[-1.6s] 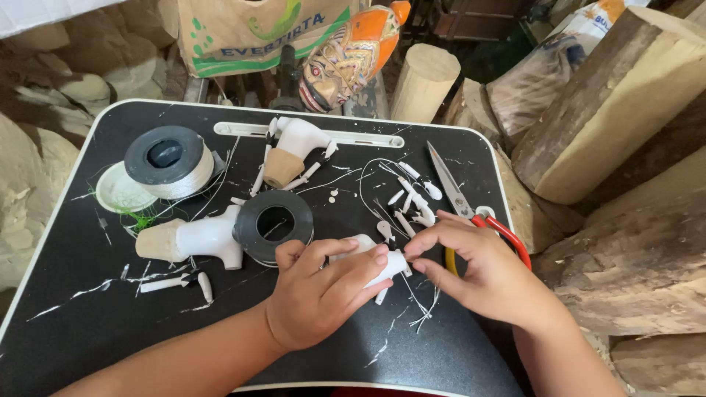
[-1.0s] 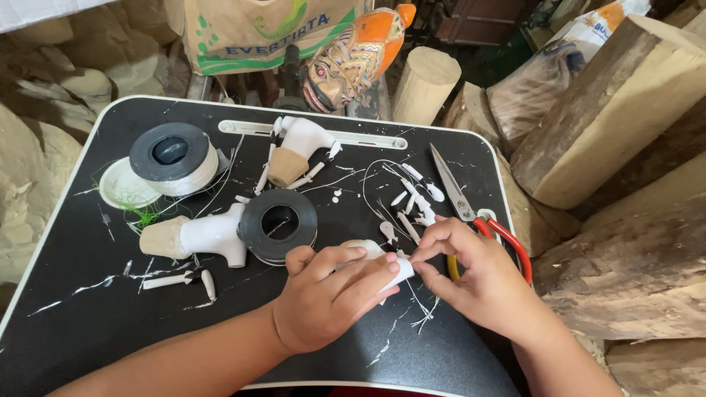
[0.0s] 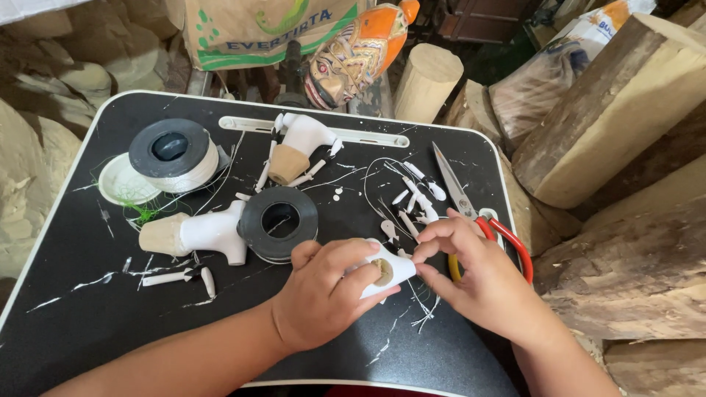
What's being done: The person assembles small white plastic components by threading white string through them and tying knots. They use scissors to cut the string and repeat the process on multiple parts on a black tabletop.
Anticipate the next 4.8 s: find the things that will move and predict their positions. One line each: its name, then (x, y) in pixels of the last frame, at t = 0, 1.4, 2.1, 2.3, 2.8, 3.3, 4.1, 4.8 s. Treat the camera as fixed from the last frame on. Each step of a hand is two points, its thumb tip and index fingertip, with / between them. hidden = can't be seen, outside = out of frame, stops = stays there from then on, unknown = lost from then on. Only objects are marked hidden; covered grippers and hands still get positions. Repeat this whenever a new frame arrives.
white wooden puppet torso with tan base and one arm: (379, 268) (354, 249) (364, 240) (363, 240) (362, 253) (347, 289) (339, 285) (339, 285)
left hand: (399, 281)/(377, 269) (333, 270)/(342, 277) (346, 265)/(349, 268) (344, 257)/(343, 274) (339, 262)/(343, 260) (339, 238)/(334, 230) (344, 221)/(362, 180) (277, 218)/(315, 212)
right hand: (415, 269)/(422, 243) (389, 266)/(392, 241) (391, 255)/(396, 238) (391, 251)/(395, 241) (394, 260)/(390, 260) (387, 261)/(379, 259) (386, 279)/(385, 215) (416, 235)/(414, 186)

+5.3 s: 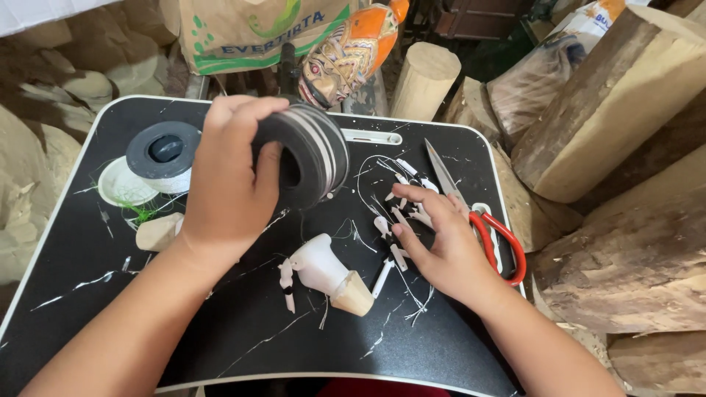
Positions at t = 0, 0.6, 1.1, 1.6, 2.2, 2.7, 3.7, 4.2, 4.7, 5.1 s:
dark gray spool with a little white string: (298, 156) (357, 192) (308, 179) (321, 191) (319, 204) (321, 211) (312, 221) (314, 237) stops
length of white string: hidden hidden (390, 228) (458, 246) (457, 181) (466, 198) (462, 167) (394, 243) (391, 239) (362, 226)
left hand: (264, 146)/(283, 104) (336, 181)/(331, 157) (277, 177)/(294, 133) (285, 187)/(309, 138) (291, 183)/(335, 152) (294, 193)/(343, 176) (304, 205)/(300, 175) (380, 230)/(387, 253) (387, 251)/(395, 230) (334, 185)/(346, 183)
right hand: (396, 227)/(393, 192) (414, 279)/(406, 184) (434, 275)/(412, 266) (503, 285)/(488, 288) (530, 274)/(509, 279) (523, 290)/(496, 287) (484, 207)/(477, 176) (410, 254)/(401, 252) (379, 270)/(383, 255) (394, 266)/(411, 240)

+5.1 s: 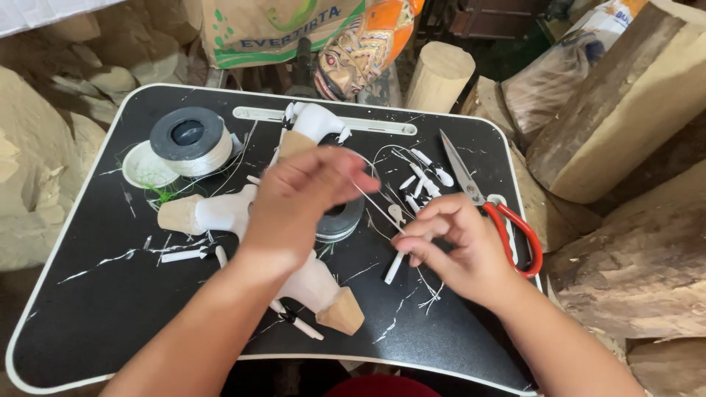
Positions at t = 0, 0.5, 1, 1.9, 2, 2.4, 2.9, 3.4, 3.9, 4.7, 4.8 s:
scissors with red and yellow handles: (480, 203) (480, 203) (482, 207) (482, 165) (479, 167) (441, 197) (404, 198) (399, 195) (399, 196) stops
length of white string: (377, 205) (302, 159) (363, 175) (329, 135) (323, 130) (274, 97) (294, 109) (302, 119) (345, 142) (352, 168) (353, 169)
left hand: (350, 162)/(362, 162) (307, 133)/(318, 129) (348, 172)/(342, 188) (287, 135)/(296, 135) (277, 126)/(283, 139) (233, 104)/(239, 112) (252, 111)/(259, 123) (260, 121)/(268, 127) (312, 143)/(315, 155) (317, 165)/(324, 166) (323, 164)/(329, 167)
right hand: (408, 248)/(426, 221) (420, 230)/(421, 212) (480, 261)/(492, 213) (461, 214)/(494, 161) (458, 228)/(490, 163) (432, 265)/(457, 183) (397, 250)/(425, 181) (394, 235)/(414, 184) (394, 235)/(413, 188) stops

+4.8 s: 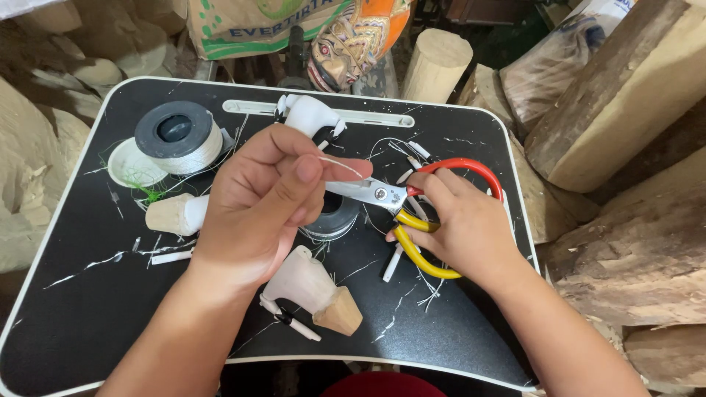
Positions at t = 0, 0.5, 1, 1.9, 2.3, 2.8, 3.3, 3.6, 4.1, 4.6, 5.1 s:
scissors with red and yellow handles: (394, 197) (391, 200) (441, 164) (472, 194) stops
length of white string: (345, 167) (351, 184) (300, 167) (387, 186) (411, 180) (382, 124) (378, 100) (381, 181) (364, 201) (380, 215) (403, 220)
left hand: (313, 162)/(320, 165) (322, 175)/(328, 180) (254, 118)/(254, 127) (374, 195)/(378, 190) (350, 176)/(353, 178) (371, 168)/(381, 166) (362, 177)/(332, 145) (364, 185)/(379, 175) (362, 179)/(375, 164) (317, 243)/(322, 248) (323, 245)/(320, 250)
right hand: (389, 235)/(410, 187) (382, 239)/(405, 184) (426, 181)/(446, 153) (404, 228)/(419, 152) (501, 202)/(483, 205) (410, 182)/(400, 183) (400, 186)/(422, 162) (404, 197)/(376, 190) (362, 227)/(363, 226) (372, 233)/(376, 224) (379, 231)/(385, 229)

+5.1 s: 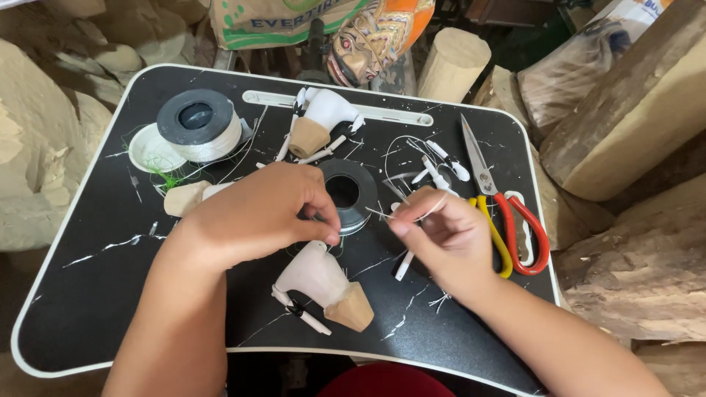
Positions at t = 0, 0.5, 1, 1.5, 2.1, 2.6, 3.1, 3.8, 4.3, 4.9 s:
length of white string: (419, 217) (390, 190) (386, 195) (338, 182) (363, 191) (368, 278) (381, 259) (386, 200) (388, 203) (381, 211)
left hand: (336, 238)/(333, 244) (340, 242)/(338, 244) (335, 226)/(340, 239) (298, 125)/(307, 142) (219, 85)/(219, 93) (383, 185)/(388, 187) (396, 196)/(397, 198) (294, 199)/(309, 189) (292, 271)/(312, 258) (296, 266)/(311, 251)
right hand: (394, 226)/(400, 225) (362, 254)/(363, 256) (352, 258)/(354, 244) (423, 224)/(390, 208) (493, 156)/(470, 152) (397, 241)/(384, 215) (420, 211)/(417, 202) (451, 175)/(446, 171) (442, 172)/(439, 169) (438, 178)/(435, 174)

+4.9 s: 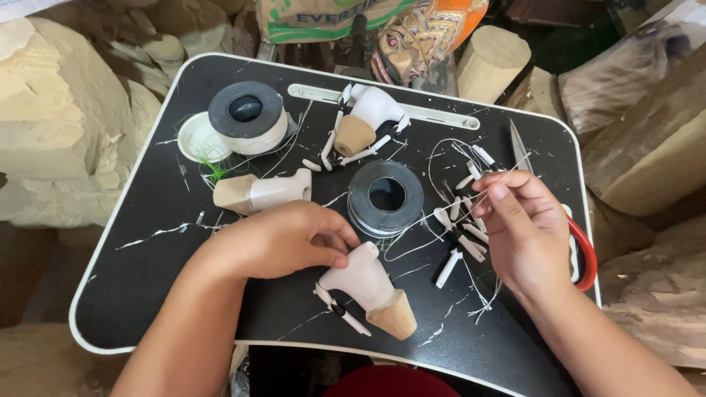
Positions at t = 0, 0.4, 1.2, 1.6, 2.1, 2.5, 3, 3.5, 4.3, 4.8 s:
white wooden puppet torso with tan base and one arm: (366, 286) (366, 286) (366, 286) (359, 281) (379, 256) (404, 257) (400, 248) (402, 252) (399, 234) (396, 249)
length of white string: (430, 215) (431, 214) (433, 205) (432, 210) (450, 215) (459, 219) (457, 252) hidden hidden hidden
left hand: (344, 265)/(356, 251) (338, 263)/(350, 250) (331, 245)/(344, 242) (339, 308)/(352, 237) (368, 277)/(379, 226) (390, 274)/(405, 197) (390, 266)/(416, 221) (422, 272)/(409, 224) (392, 214)/(403, 208) (391, 213)/(400, 212)
right hand: (495, 186)/(491, 182) (500, 182)/(496, 178) (495, 178)/(488, 176) (489, 182)/(483, 179) (482, 188)/(476, 183) (470, 191)/(462, 175) (467, 207)/(459, 203) (423, 276)/(426, 239) (498, 246)/(459, 168) (420, 260)/(430, 235)

